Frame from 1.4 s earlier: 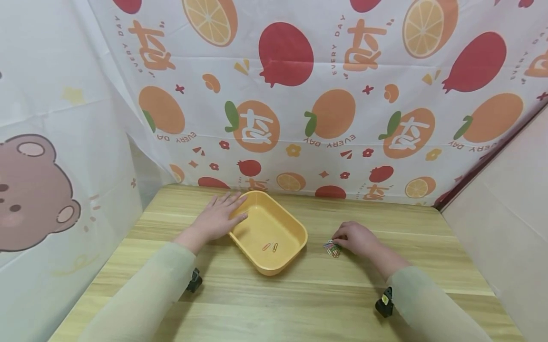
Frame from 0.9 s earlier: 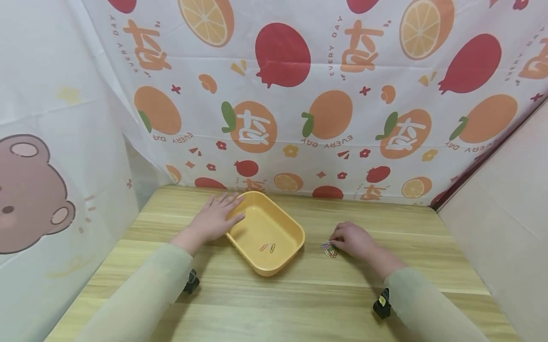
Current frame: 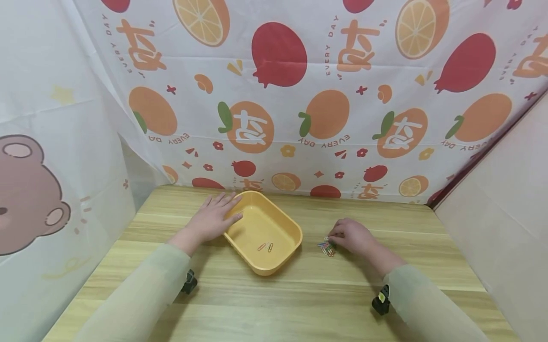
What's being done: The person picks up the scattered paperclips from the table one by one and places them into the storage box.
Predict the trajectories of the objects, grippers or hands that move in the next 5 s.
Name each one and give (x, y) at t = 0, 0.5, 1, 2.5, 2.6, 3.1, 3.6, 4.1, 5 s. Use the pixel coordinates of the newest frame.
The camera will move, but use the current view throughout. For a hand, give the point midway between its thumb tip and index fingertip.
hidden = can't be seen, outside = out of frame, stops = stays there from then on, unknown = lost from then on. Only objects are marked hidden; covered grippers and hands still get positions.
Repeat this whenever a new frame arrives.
white paperclip: (326, 238) (328, 235) (326, 229) (270, 242) (268, 245) stops
right hand: (315, 241) (316, 237) (311, 230) (258, 244) (256, 248) (250, 254) (248, 250) (256, 240) (307, 241)

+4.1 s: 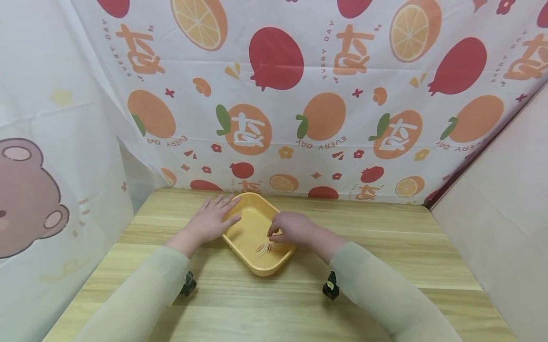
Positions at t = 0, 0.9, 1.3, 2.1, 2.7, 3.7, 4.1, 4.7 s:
right hand: (254, 241) (305, 242) (313, 249) (309, 250) (309, 251) (310, 248) (312, 247) (312, 238)

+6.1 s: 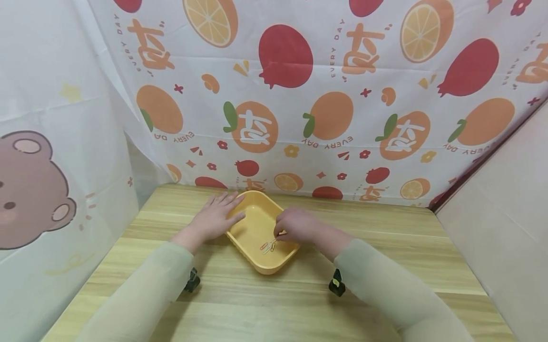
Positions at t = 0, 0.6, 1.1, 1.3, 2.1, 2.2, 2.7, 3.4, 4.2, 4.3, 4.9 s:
pink paperclip: (276, 240) (264, 250) stops
right hand: (263, 241) (252, 253) (252, 246) (256, 241) (301, 233) (307, 237) (327, 248) stops

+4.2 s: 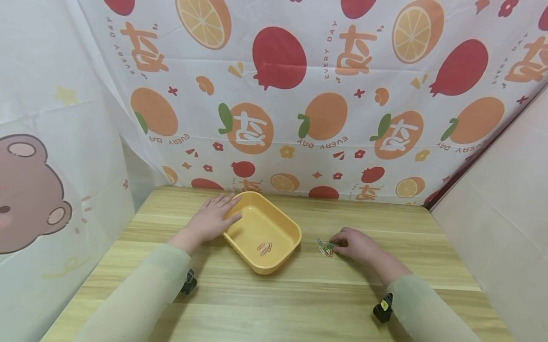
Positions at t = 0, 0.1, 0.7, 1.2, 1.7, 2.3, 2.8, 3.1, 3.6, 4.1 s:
dark green paperclip: hidden hidden (333, 246) (334, 249) (336, 250) (337, 249) (331, 244) (327, 237) (311, 228) (287, 232)
right hand: (318, 248) (318, 248) (320, 249) (323, 252) (325, 253) (325, 251) (320, 246) (315, 239) (300, 230) (275, 234)

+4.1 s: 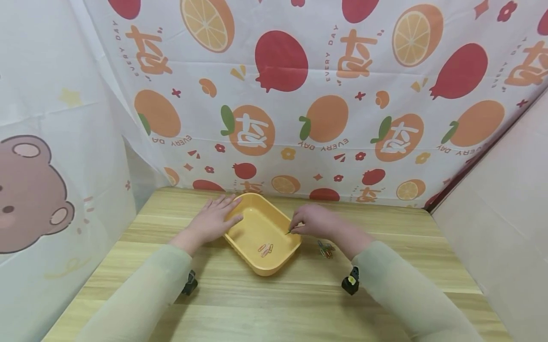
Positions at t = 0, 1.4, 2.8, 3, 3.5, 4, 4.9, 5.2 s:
dark green paperclip: (288, 233) (262, 249) stops
right hand: (276, 234) (250, 250) (310, 245) (318, 247) (320, 250) stops

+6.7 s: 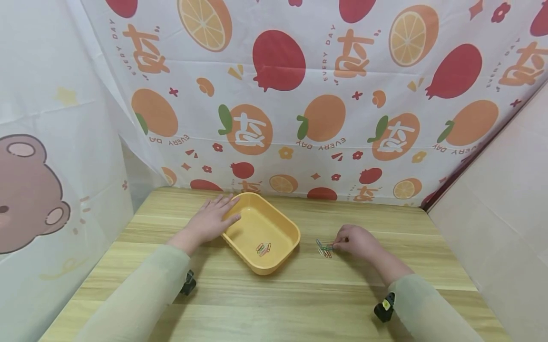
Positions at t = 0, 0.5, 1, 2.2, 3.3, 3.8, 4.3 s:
orange-red paperclip: (330, 245) (328, 241) (318, 228) (274, 238) (262, 248) stops
right hand: (320, 248) (318, 243) (308, 231) (264, 239) (251, 249) (255, 246) (267, 237)

